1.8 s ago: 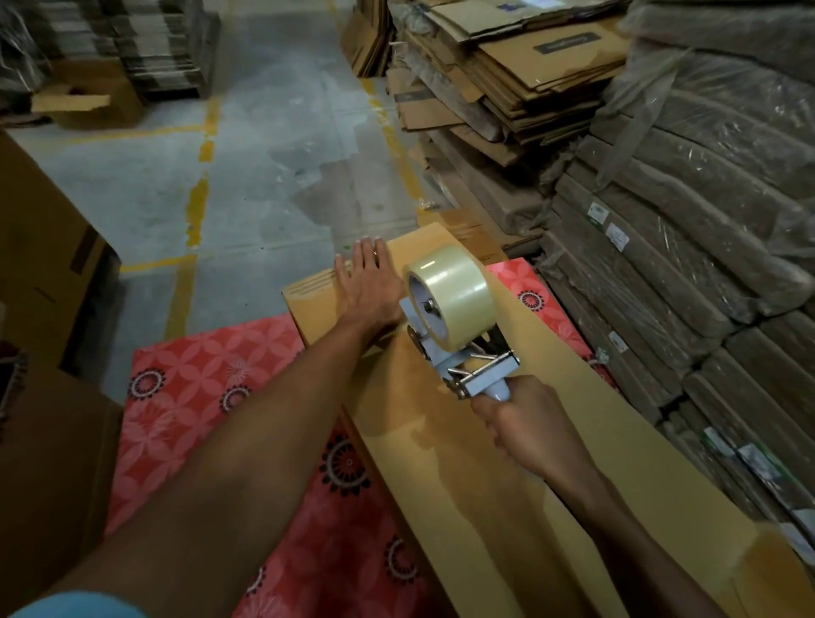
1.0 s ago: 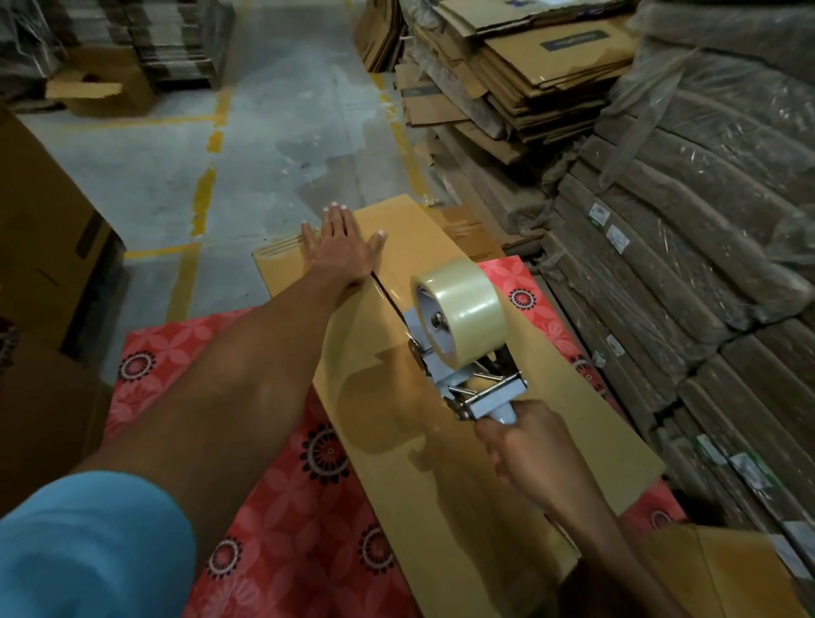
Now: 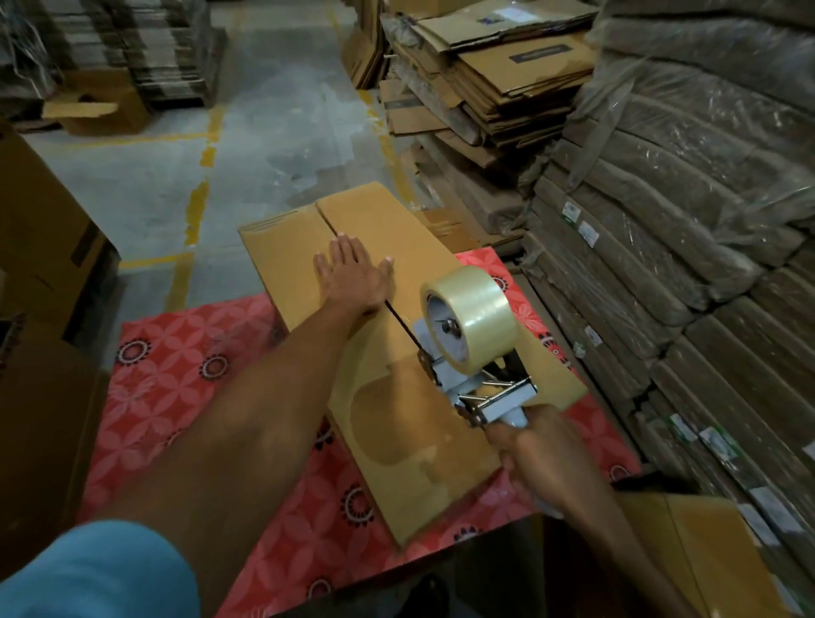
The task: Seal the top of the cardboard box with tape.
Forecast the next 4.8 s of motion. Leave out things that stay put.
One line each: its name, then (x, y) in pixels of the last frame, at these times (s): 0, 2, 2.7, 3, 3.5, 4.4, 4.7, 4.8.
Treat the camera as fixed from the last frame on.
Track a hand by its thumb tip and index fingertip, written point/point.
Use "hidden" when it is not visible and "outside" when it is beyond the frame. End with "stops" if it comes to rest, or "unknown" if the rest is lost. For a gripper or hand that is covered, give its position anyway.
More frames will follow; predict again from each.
long brown cardboard box: (395, 338) (413, 368) (432, 383) (441, 387) (434, 379) (392, 343) (396, 352) (399, 354)
handheld tape dispenser with clear tape roll: (478, 354) (572, 504) (622, 543) (640, 418) (572, 413) (587, 408) stops
left hand: (390, 257)/(350, 238) (491, 363)/(449, 321) (540, 459)/(503, 377) (536, 490)/(500, 388) (523, 495)/(490, 401) (320, 224)/(314, 204) stops
right hand: (491, 437)/(502, 458) outside outside (634, 493)/(630, 501) (568, 478)/(602, 457) (328, 241)/(328, 225) (323, 250)/(328, 225) (334, 271)/(340, 245)

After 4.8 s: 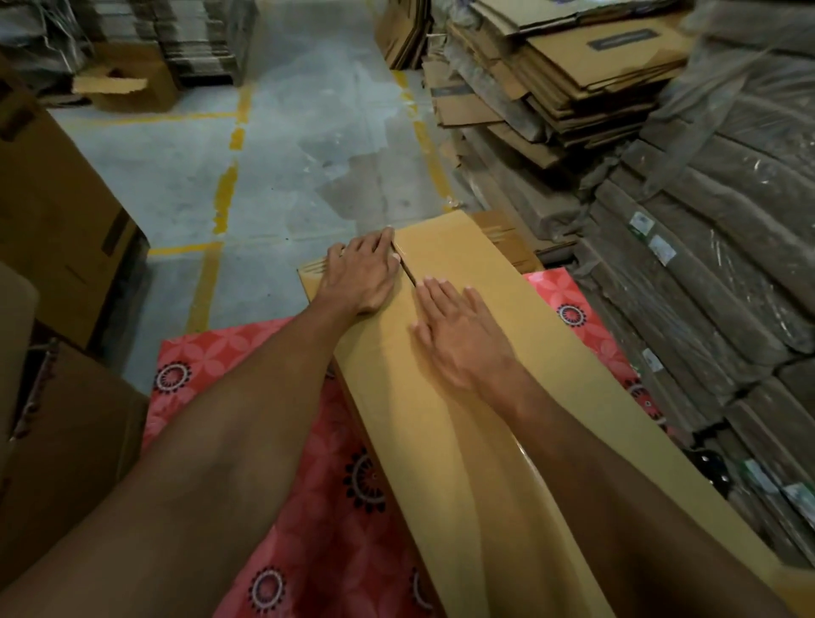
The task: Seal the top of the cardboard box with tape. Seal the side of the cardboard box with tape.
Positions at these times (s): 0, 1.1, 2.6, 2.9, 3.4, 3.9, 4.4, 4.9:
long brown cardboard box: (490, 420) (489, 433) (502, 482) (404, 468) (347, 523) (339, 505) (357, 515) (372, 532)
handheld tape dispenser with clear tape roll: (708, 469) (708, 469) (708, 469) (708, 469) (708, 469) (669, 479) (706, 438) outside
left hand: (395, 255)/(387, 230) (501, 432)/(498, 376) (596, 579)/(505, 453) (499, 575)/(413, 474) outside/(566, 532) (682, 609)/(602, 456) (726, 592)/(619, 449) (671, 349)/(688, 423)
right hand: (419, 320)/(423, 284) (524, 514)/(524, 442) outside outside (650, 571)/(621, 503) (691, 542)/(714, 552) (714, 506)/(730, 522) outside

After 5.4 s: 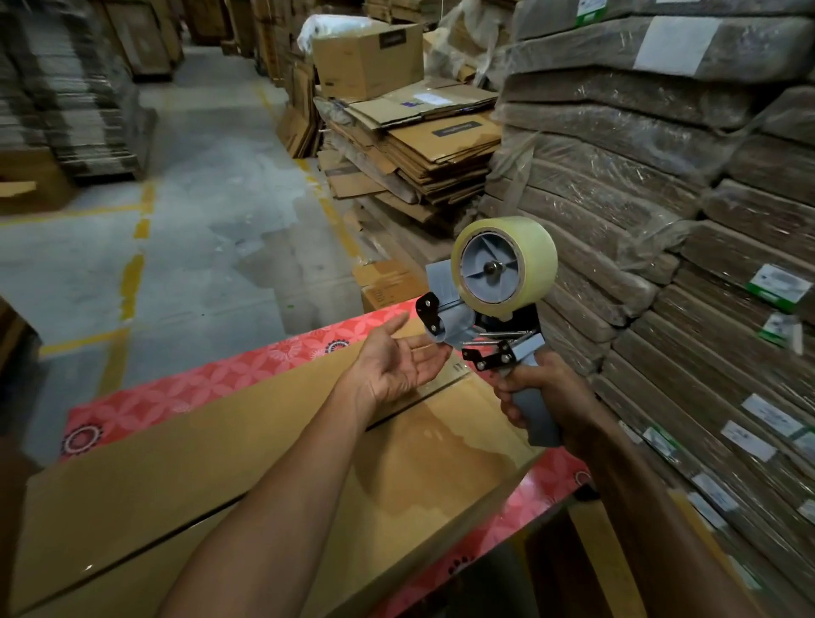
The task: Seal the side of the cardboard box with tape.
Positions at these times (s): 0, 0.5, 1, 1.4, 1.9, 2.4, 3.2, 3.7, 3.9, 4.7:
long brown cardboard box: (280, 491) (280, 491) (290, 483) (291, 485) (295, 481) (283, 488) (270, 473) (285, 474) (279, 475) (291, 469)
handheld tape dispenser with clear tape roll: (499, 310) (508, 315) (494, 333) (490, 335) (480, 334) (483, 336) (493, 333) (552, 392) (556, 395) (587, 455)
left hand: (421, 317)/(449, 339) (418, 313)/(422, 313) (418, 303)/(419, 313) (417, 313)/(415, 321) (431, 302)/(422, 327) (414, 322)/(408, 329) (421, 327)/(408, 304) (459, 320)/(440, 307) (487, 375)/(488, 374) (513, 381)/(508, 386)
right hand: (500, 387)/(500, 385) (507, 387)/(509, 391) (497, 401)/(498, 409) (493, 399)/(497, 410) (488, 397)/(490, 404) (501, 398)/(503, 405) (504, 390)/(510, 400) (571, 471)/(579, 478) (570, 471)/(580, 479) (610, 535)/(627, 548)

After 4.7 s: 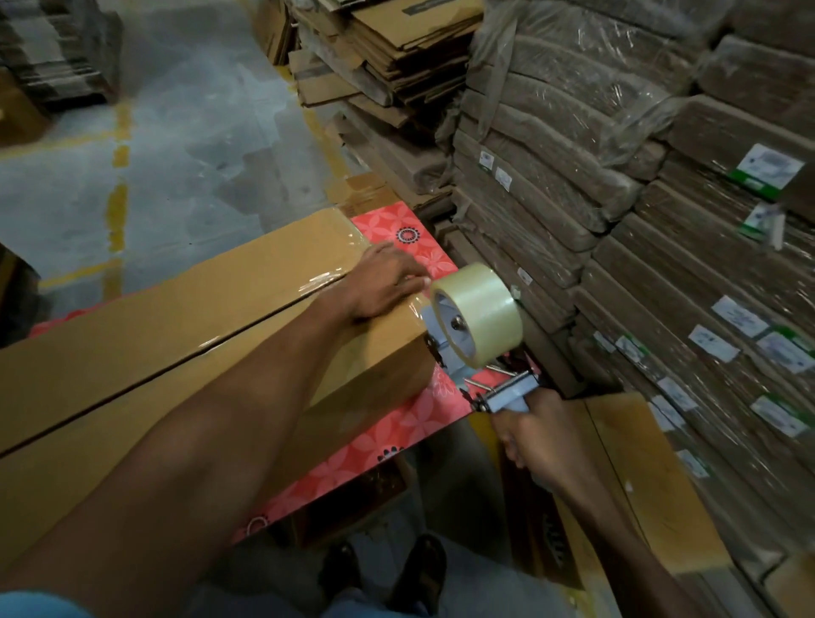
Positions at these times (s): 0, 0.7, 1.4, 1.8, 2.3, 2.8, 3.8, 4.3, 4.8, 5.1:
long brown cardboard box: (197, 370) (176, 354) (180, 352) (195, 344) (184, 348) (175, 364) (162, 360) (158, 369) (165, 361) (164, 368)
handheld tape dispenser with clear tape roll: (480, 348) (424, 286) (429, 314) (455, 310) (447, 337) (453, 335) (464, 332) stops
left hand: (426, 280)/(425, 287) (391, 264)/(395, 260) (392, 256)/(372, 275) (406, 284)/(385, 277) (406, 276)/(394, 258) (271, 198)/(272, 207) (305, 229)/(307, 203) (342, 254)/(342, 226) (345, 259)/(340, 228) (206, 282)/(196, 257)
right hand: (494, 421)/(503, 431) (442, 361)/(448, 367) (442, 390)/(437, 394) (448, 362)/(452, 358) (456, 337)/(474, 329) (287, 218)/(287, 209) (308, 247)/(315, 219) (349, 281)/(353, 247) (346, 297)/(388, 268) (230, 390)/(289, 336)

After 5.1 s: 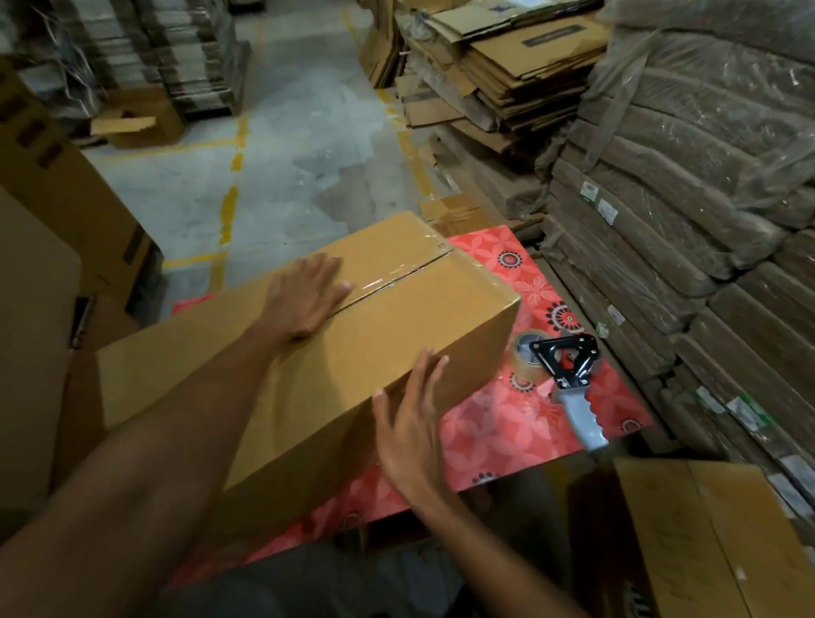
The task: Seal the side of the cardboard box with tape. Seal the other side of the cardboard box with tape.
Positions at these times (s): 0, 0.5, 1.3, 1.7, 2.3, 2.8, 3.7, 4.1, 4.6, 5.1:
long brown cardboard box: (312, 357) (296, 319) (286, 356) (284, 352) (276, 395) (289, 376) (314, 366) (294, 365) (294, 365) (302, 367)
handheld tape dispenser with clear tape roll: (562, 370) (562, 370) (562, 370) (562, 370) (562, 370) (562, 370) (563, 290) (540, 190) (503, 200) (509, 258)
left hand: (350, 284)/(338, 260) (220, 319)/(205, 294) (298, 350)/(289, 327) (334, 360)/(308, 316) (473, 427)/(445, 345) (494, 373)/(459, 296) (518, 302)/(507, 292) (472, 191)/(486, 231) (436, 223)/(440, 218) (436, 225)/(434, 234)
right hand: (374, 387)/(431, 345) (350, 323)/(372, 306) (326, 399)/(357, 377) (364, 406)/(371, 357) (471, 342)/(477, 334) (482, 327)/(472, 325) (568, 330)/(567, 333) (511, 256)/(522, 256) (475, 263)/(482, 261) (486, 310)/(485, 311)

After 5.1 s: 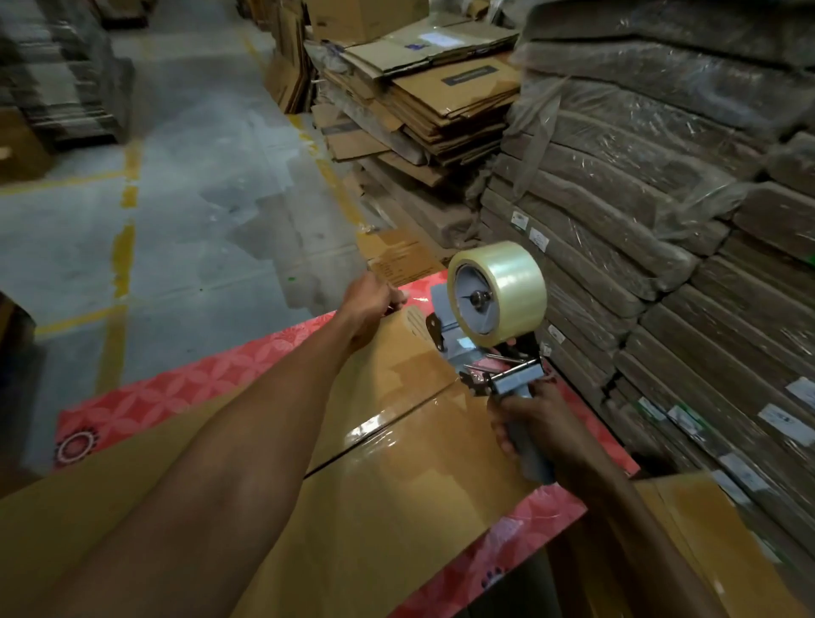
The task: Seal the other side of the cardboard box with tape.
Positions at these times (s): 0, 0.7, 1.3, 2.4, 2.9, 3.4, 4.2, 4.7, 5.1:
long brown cardboard box: (261, 497) (271, 499) (271, 503) (261, 524) (255, 529) (257, 529) (256, 541) (267, 511) (279, 491)
handheld tape dispenser with clear tape roll: (494, 331) (475, 334) (471, 321) hidden (569, 432) (583, 466) (605, 519) (598, 423) (544, 420)
left hand: (405, 295)/(403, 306) (406, 309)/(395, 312) (415, 330)/(420, 322) (454, 339)/(440, 312) (494, 391)/(481, 340) (502, 378)/(485, 363) (549, 458)/(536, 440) (557, 485)/(537, 461) (562, 484)/(539, 448)

